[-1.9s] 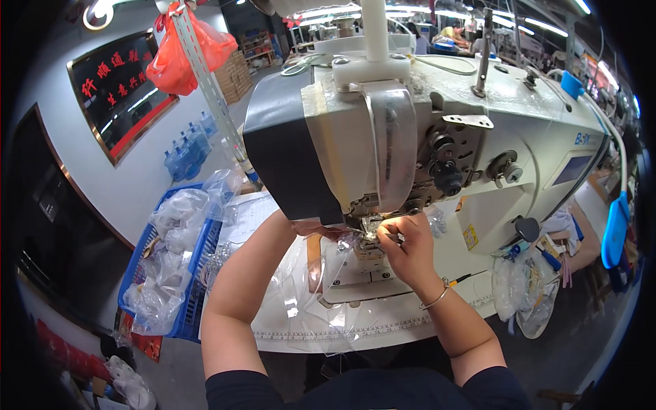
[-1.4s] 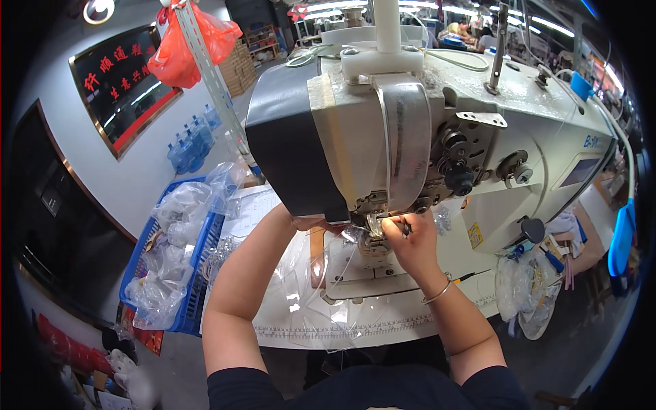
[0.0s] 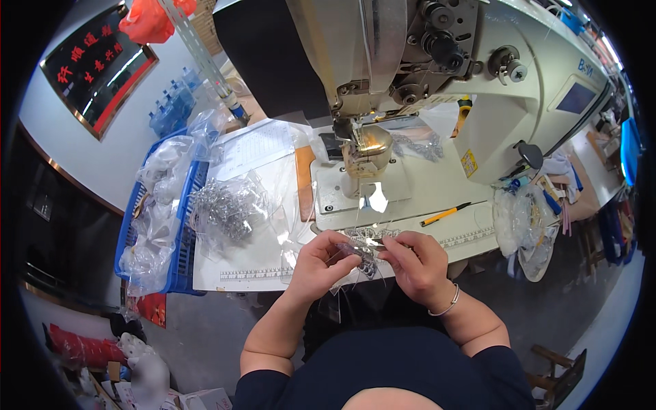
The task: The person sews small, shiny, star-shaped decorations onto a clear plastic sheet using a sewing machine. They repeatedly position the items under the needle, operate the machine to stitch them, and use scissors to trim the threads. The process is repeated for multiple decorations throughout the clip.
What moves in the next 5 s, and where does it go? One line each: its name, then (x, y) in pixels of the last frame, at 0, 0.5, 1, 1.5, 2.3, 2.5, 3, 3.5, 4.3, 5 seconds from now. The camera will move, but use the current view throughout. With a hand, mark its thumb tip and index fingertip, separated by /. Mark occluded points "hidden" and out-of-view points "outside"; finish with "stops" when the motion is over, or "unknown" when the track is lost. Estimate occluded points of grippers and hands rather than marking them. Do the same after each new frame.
clear plastic piece with silver rhinestone decoration: (366, 248) (368, 252) (370, 266) (368, 269) (370, 273) (369, 269) (354, 254) (354, 259) (360, 281) (360, 231)
small thread snips: (382, 244) (471, 261) (396, 257) (387, 262) (387, 263) (393, 252) (420, 260) (393, 324) (387, 247) (394, 244)
left hand: (358, 260)/(351, 245) (348, 260)/(353, 260) (350, 270)/(353, 276) (348, 271)/(353, 277) (350, 273)/(352, 278) (347, 270)/(351, 271) (348, 259)/(340, 255) (345, 262)/(338, 259) (356, 285)/(356, 273) (359, 245)/(352, 223)
right hand: (389, 252)/(390, 239) (457, 270)/(468, 249) (402, 268)/(399, 252) (393, 272)/(392, 260) (393, 271)/(393, 260) (396, 251)/(396, 243) (410, 265)/(422, 251) (384, 326)/(395, 317) (367, 265)/(375, 232) (372, 239)/(371, 242)

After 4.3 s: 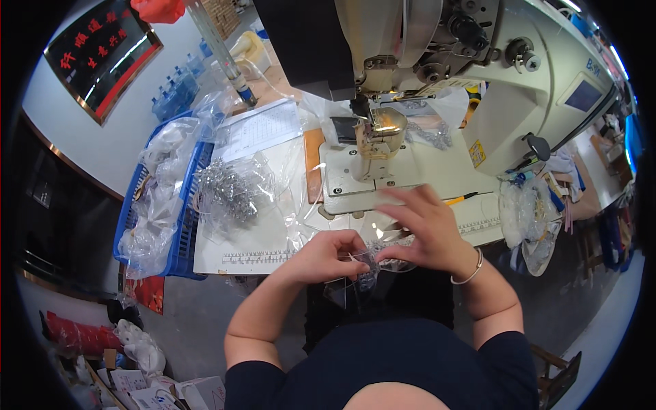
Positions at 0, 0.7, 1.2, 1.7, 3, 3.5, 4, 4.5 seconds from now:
clear plastic piece with silver rhinestone decoration: (370, 262) (371, 212) (363, 219) (369, 222) stops
small thread snips: (400, 228) (404, 227) (410, 223) (408, 206) (406, 210) (402, 211) (404, 207) (403, 213)
left hand: (365, 268)/(365, 255) (369, 226)/(362, 205) (358, 228)/(354, 213) (356, 222)/(362, 213) (359, 226)/(360, 213) (356, 219)/(357, 207) (352, 220)/(359, 205) (371, 230)/(364, 208)
right hand: (379, 246)/(388, 212) (383, 221)/(382, 224) (385, 223)/(385, 209) (383, 208)/(384, 201) (380, 210)/(383, 204) (376, 215)/(379, 209) (380, 210)/(383, 206) (380, 211)/(383, 206)

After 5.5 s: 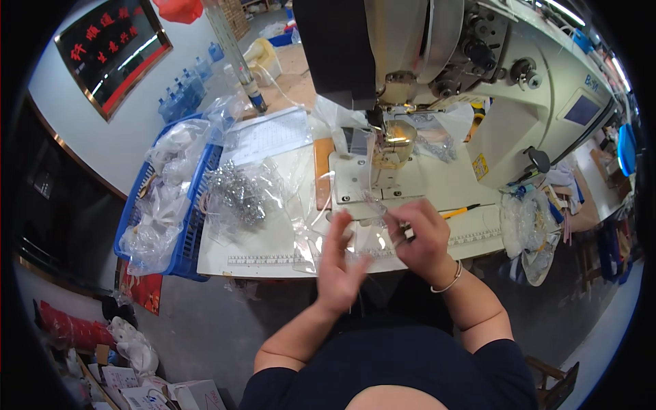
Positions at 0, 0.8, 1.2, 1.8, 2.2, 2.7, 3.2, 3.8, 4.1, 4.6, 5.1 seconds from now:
clear plastic piece with silver rhinestone decoration: (373, 223) (347, 235) (344, 235) (348, 238) (351, 228) (359, 230) (374, 238) (392, 228) (413, 196) (385, 148) (388, 143)
small thread snips: (407, 232) (412, 210) (411, 195) (358, 212) (371, 214) (386, 216) (413, 253) (429, 216) (451, 182) (425, 133) (425, 130)
left hand: (371, 257)/(337, 213) (331, 242)/(332, 217) (333, 241)/(334, 221) (346, 243)/(343, 219) (348, 238)/(346, 218) (353, 236)/(351, 222) (361, 241)/(370, 231) (391, 243)/(397, 184) (403, 213)/(407, 204) (373, 143)/(365, 151) (377, 141)/(369, 134)
right hand: (391, 222)/(394, 208) (387, 212)/(389, 191) (391, 201)/(393, 200) (347, 227)/(344, 208) (355, 230)/(361, 223) (366, 224)/(372, 220) (404, 240)/(388, 238) (404, 222)/(408, 222) (425, 184)/(429, 185) (397, 130)/(403, 140) (397, 125)/(416, 143)

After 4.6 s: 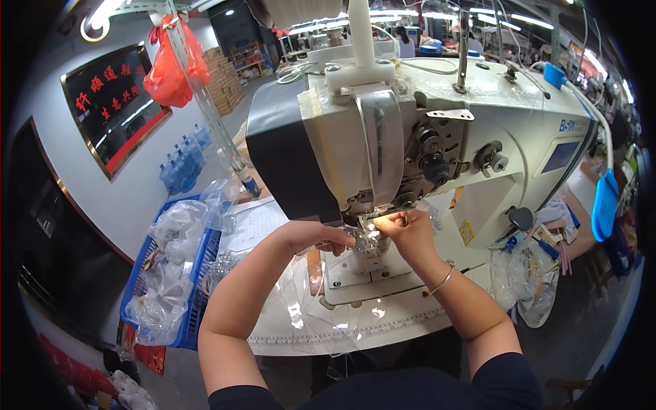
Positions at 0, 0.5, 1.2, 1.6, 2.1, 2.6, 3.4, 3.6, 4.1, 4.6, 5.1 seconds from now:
clear plastic piece with silver rhinestone decoration: (366, 240) (368, 236) (364, 239) (365, 241) (375, 284) (355, 311) (357, 321) (359, 324) (364, 327) stops
small thread snips: (404, 218) (402, 217) (404, 216) (404, 219) (424, 265) (422, 300) (379, 323) (394, 324) (384, 321) (375, 323) (376, 322)
left hand: (353, 238)/(347, 244) (356, 237)/(349, 229) (354, 233)/(348, 223) (354, 237)/(351, 218) (368, 308)/(361, 262) (351, 316)/(356, 302) (354, 326)/(357, 310) (352, 327)/(357, 313) (355, 331)/(364, 320) (359, 334)/(367, 322) (361, 333)/(367, 322)
right hand: (377, 220)/(383, 228) (375, 217)/(395, 232) (378, 219)/(385, 219) (378, 220)/(384, 220) (393, 268)/(400, 270) (412, 297)/(410, 282) (376, 325)/(367, 313) (394, 322)/(377, 311) (392, 326)/(390, 310) (384, 327)/(379, 315) (387, 326)/(383, 315)

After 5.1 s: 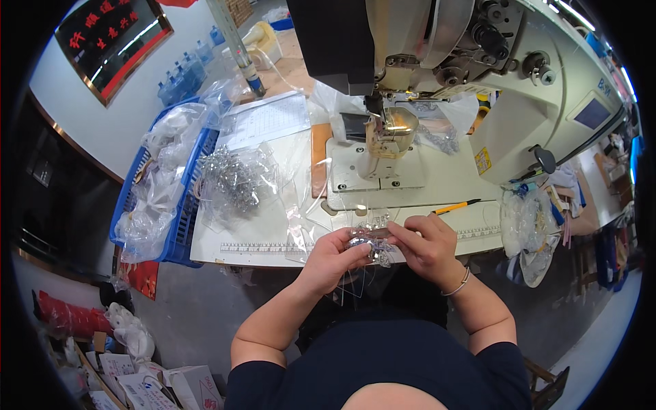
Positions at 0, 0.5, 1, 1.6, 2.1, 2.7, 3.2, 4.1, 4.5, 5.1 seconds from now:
clear plastic piece with silver rhinestone decoration: (373, 242) (373, 244) (374, 246) (371, 247) (357, 226) (357, 231) (351, 223) (233, 177) stops
small thread snips: (384, 234) (384, 235) (386, 237) (381, 237) (420, 212) (392, 229) (403, 230) (444, 230) (417, 236) (379, 287)
left hand: (366, 245)/(373, 233) (369, 247)/(374, 237) (371, 252)/(375, 242) (368, 250)/(373, 242) (353, 238)/(363, 221) (356, 251)/(361, 225) (344, 238)/(347, 220) (233, 164)/(243, 164) (307, 223)/(281, 202) (296, 208)/(288, 194)
right hand: (396, 240)/(395, 225) (397, 238)/(392, 225) (397, 242)/(392, 228) (389, 242)/(387, 229) (420, 220)/(420, 205) (377, 229)/(378, 222) (385, 240)/(382, 220) (430, 224)/(428, 225) (404, 230)/(401, 227) (373, 294)/(378, 284)

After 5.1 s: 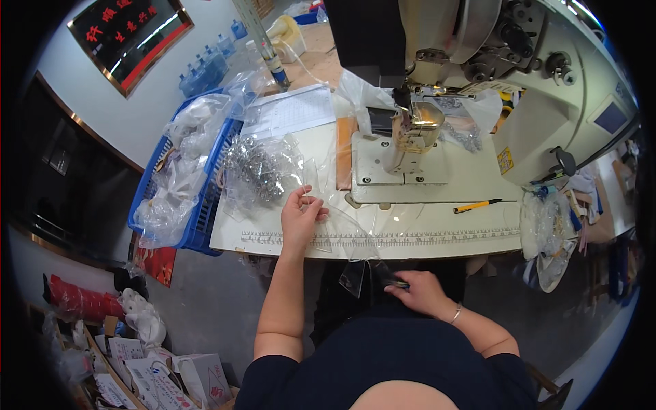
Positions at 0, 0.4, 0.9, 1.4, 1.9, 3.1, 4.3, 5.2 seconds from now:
small thread snips: (398, 283) (388, 253) (438, 205) (330, 178) (337, 187) (347, 189) (441, 197) (472, 200)
long clear plastic strip: (343, 228) (207, 219) hidden hidden hidden hidden hidden hidden
plain clear plastic piece: hidden (331, 211) (349, 195) (335, 200) (335, 206) (337, 212) (405, 237) (387, 233)
left hand: (319, 200)/(311, 186) (195, 213)/(194, 188) (338, 211)/(316, 186) (333, 199)/(320, 186) (333, 199)/(320, 188) (318, 187)/(325, 193) (389, 251)/(399, 237) (356, 223)/(364, 204)
right hand: (391, 289)/(396, 279) (381, 252)/(371, 244) (429, 203)/(426, 200) (330, 187)/(327, 177) (334, 186)/(334, 182) (342, 193)/(325, 180) (425, 196)/(429, 188) (457, 198)/(459, 198)

